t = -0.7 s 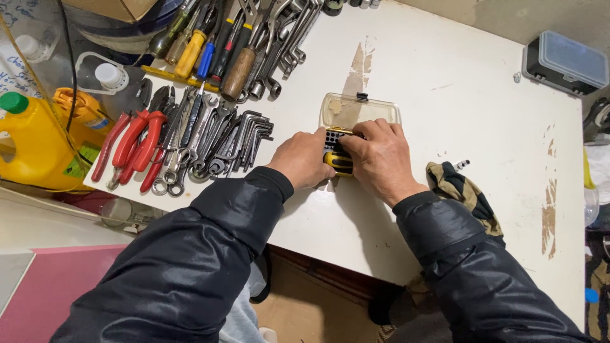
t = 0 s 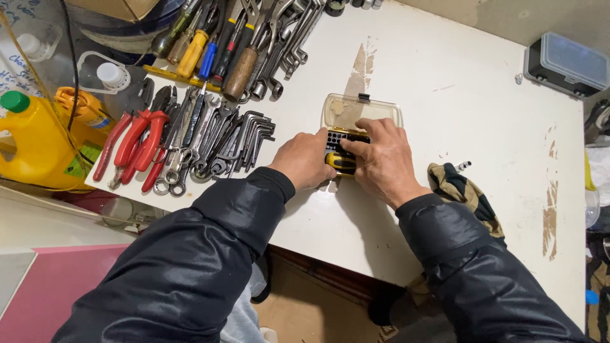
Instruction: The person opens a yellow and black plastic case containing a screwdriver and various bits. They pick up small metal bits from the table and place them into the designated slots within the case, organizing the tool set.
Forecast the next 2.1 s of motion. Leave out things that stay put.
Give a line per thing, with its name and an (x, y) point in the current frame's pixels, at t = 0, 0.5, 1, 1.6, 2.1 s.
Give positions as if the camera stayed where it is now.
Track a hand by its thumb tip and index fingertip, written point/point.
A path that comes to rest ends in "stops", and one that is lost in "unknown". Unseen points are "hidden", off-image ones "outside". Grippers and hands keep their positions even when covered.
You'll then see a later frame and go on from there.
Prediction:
small metal socket bit: (463, 166) (463, 166) (463, 166) (469, 165) (467, 143)
left hand: (335, 176)/(321, 137) (336, 178)/(322, 136) (336, 180)/(322, 138) (337, 179)/(323, 137) (332, 175)/(325, 152)
right hand: (359, 149)/(344, 146) (391, 137)/(378, 120) (477, 170)/(469, 152) (473, 169)/(466, 159) (468, 144)/(471, 141)

